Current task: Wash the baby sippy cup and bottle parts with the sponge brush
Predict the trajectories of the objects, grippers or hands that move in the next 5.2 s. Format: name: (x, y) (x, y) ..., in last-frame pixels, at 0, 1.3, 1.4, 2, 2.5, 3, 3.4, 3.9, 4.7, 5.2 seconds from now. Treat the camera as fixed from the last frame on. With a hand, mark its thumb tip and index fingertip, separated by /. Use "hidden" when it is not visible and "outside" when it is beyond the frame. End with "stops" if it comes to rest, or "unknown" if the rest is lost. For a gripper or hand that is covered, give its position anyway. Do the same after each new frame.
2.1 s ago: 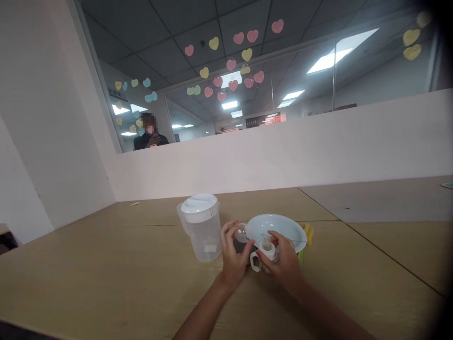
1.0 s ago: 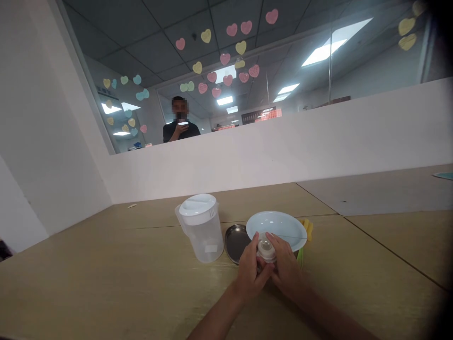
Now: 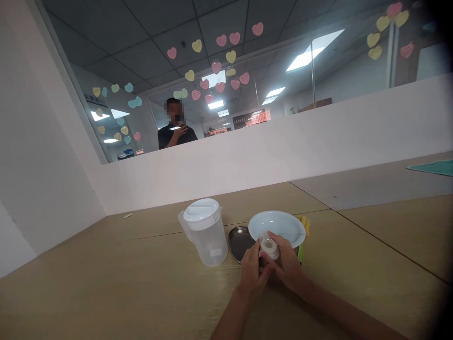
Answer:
clear dome bottle cap: (268, 245) (269, 243) (269, 244) (271, 235) (275, 237) (284, 234) (282, 232) hidden hidden hidden
left hand: (272, 265)/(262, 239) (274, 266)/(268, 244) (274, 266)/(269, 244) (282, 268)/(270, 246) (281, 268)/(270, 244) (281, 269)/(268, 241) (281, 269)/(267, 242) (278, 266)/(269, 240) (279, 268)/(263, 237) (280, 269)/(259, 234)
right hand: (266, 252)/(267, 234) (268, 250)/(265, 235) (268, 250)/(265, 234) (262, 240)/(268, 235) (266, 238)/(267, 232) (275, 231)/(278, 227) (276, 230)/(276, 232) (264, 251)/(264, 239) (269, 254)/(260, 235) (268, 246)/(261, 236)

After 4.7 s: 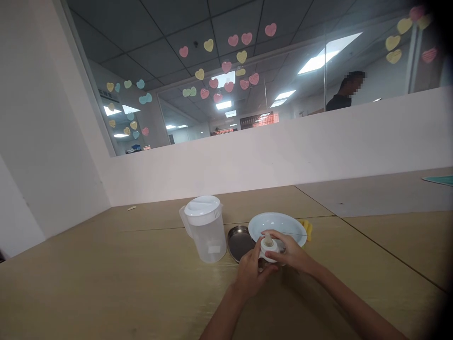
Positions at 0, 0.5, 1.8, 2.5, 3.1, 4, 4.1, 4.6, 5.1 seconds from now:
white screw collar ring: (269, 247) (268, 243) (283, 231) (286, 226) (278, 228) (258, 228) (261, 233) (269, 241) (269, 241)
clear silicone nipple: (268, 240) (267, 236) (283, 227) (288, 221) (283, 226) (291, 234) (289, 233) hidden hidden
left hand: (276, 269)/(262, 237) (277, 270)/(258, 233) (277, 271)/(263, 238) (276, 267)/(261, 233) (289, 235)/(283, 219) (265, 230)/(258, 224) (266, 235)/(260, 228) (251, 233)/(253, 224) (220, 225)/(187, 231)
right hand: (267, 253)/(260, 235) (267, 246)/(260, 235) (278, 232)/(281, 228) (280, 223)/(280, 221) (280, 226)/(280, 225) (284, 232)/(290, 234) (284, 235)/(289, 237) (290, 227)/(290, 232) (299, 223)/(298, 226)

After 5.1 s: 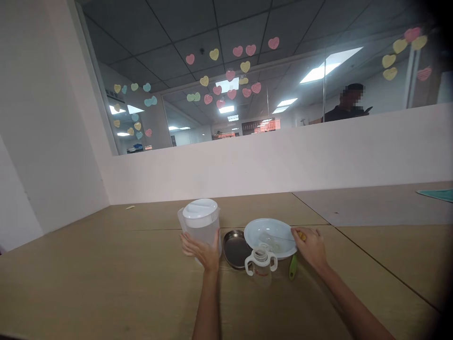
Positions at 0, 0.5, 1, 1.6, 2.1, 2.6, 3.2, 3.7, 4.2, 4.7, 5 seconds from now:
translucent pitcher with white lid: (202, 230) (209, 225) (222, 222) (227, 218) (230, 226) (224, 225) (200, 227) (204, 228) stops
yellow sponge brush with green handle: (296, 256) (296, 256) (296, 256) (296, 256) (296, 256) (296, 256) (296, 256) (296, 256) (296, 256) (309, 250) (314, 250)
left hand: (216, 228)/(185, 232) (223, 227)/(193, 223) (232, 233)/(225, 219) (235, 235)/(209, 222) (235, 243)/(213, 228) (232, 241)/(212, 226) (213, 229)/(185, 229) (220, 227)/(192, 225) (277, 237)/(278, 234) (274, 246)/(282, 245) (275, 248)/(277, 243)
right hand: (293, 230)/(292, 233) (322, 230)/(318, 234) (323, 228)/(318, 231) (320, 228)/(317, 232) (320, 228)/(316, 230) (322, 226)/(317, 229) (313, 227)/(308, 231) (308, 234)/(306, 242) (303, 240)/(307, 253) (296, 245)/(299, 253) (297, 243)/(300, 251)

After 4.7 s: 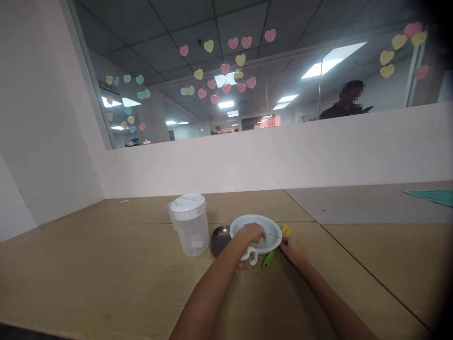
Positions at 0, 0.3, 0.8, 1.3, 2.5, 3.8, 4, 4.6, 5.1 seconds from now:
clear dome bottle cap: (248, 231) (248, 231) (248, 231) (248, 231) (248, 231) (248, 231) (248, 231) (248, 231) (242, 216)
thin straw with weighted ball and disc: hidden hidden hidden hidden (247, 215) (220, 234) (220, 235) (217, 238) (217, 238)
yellow sponge brush with green handle: (278, 246) (282, 247) (286, 242) (290, 239) (278, 219) (270, 222) stops
left hand: (256, 241)/(265, 240) (257, 244)/(259, 239) (262, 248)/(262, 240) (258, 246)/(256, 245) (252, 208)/(254, 211) (224, 224)/(224, 225) unknown
right hand: (278, 240)/(280, 248) (279, 239)/(282, 246) (285, 234)/(285, 238) (291, 231)/(289, 235) (283, 228)/(281, 218) (283, 232)/(275, 223) (282, 233)/(274, 224) (280, 234)/(274, 227) (277, 234)/(271, 225)

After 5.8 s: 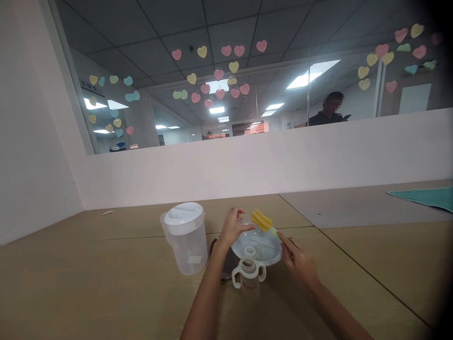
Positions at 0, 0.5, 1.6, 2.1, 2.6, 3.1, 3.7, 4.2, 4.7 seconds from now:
clear dome bottle cap: (243, 219) (245, 223) (226, 241) (227, 244) stops
clear silicone nipple: (260, 251) (260, 251) hidden hidden (258, 250) (248, 219) (232, 218) (228, 225) (229, 228)
left hand: (254, 225)/(245, 215) (246, 230)/(253, 208) (229, 236)/(224, 226) (229, 253)/(232, 228) (260, 250)/(258, 249) (253, 218)/(254, 220) (237, 216)/(234, 218) (235, 232)/(228, 229) (236, 235)/(230, 230)

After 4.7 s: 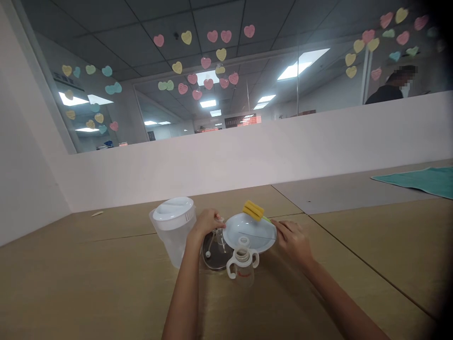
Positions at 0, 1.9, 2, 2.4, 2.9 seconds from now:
clear silicone nipple: (219, 220) hidden hidden (220, 248) hidden

